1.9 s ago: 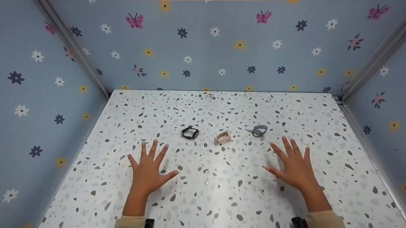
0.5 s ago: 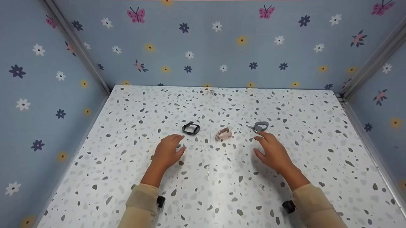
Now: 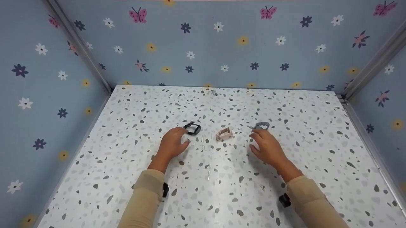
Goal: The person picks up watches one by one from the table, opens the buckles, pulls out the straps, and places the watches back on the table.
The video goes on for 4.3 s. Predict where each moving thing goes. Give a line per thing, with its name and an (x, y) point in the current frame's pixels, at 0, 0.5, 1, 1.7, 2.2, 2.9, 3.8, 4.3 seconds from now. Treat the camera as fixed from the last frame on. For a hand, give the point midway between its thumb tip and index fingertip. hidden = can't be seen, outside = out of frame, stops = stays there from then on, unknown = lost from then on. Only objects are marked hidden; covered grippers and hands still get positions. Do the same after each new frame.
black wristwatch: (192, 129) (192, 129) (193, 128) (194, 129) (199, 129) (209, 130) (223, 135) (226, 137)
left hand: (184, 133) (187, 128) (190, 124) (190, 125) (193, 126) (205, 127) (218, 133) (221, 135)
right hand: (246, 137) (241, 134) (236, 133) (230, 134) (227, 135) stops

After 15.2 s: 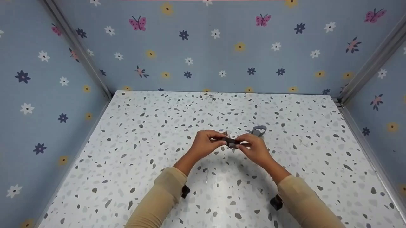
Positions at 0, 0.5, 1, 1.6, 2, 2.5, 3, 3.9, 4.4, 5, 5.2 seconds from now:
left hand: (222, 136) (222, 136) (221, 138) (222, 138) (222, 138) (222, 136) (222, 135) (219, 134) (219, 132) (217, 132) (215, 130)

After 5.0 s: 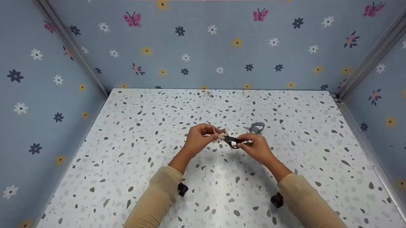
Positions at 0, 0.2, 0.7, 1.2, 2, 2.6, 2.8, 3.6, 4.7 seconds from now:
black wristwatch: (232, 141) (232, 141) (233, 143) (232, 145) (229, 146) (232, 147) stops

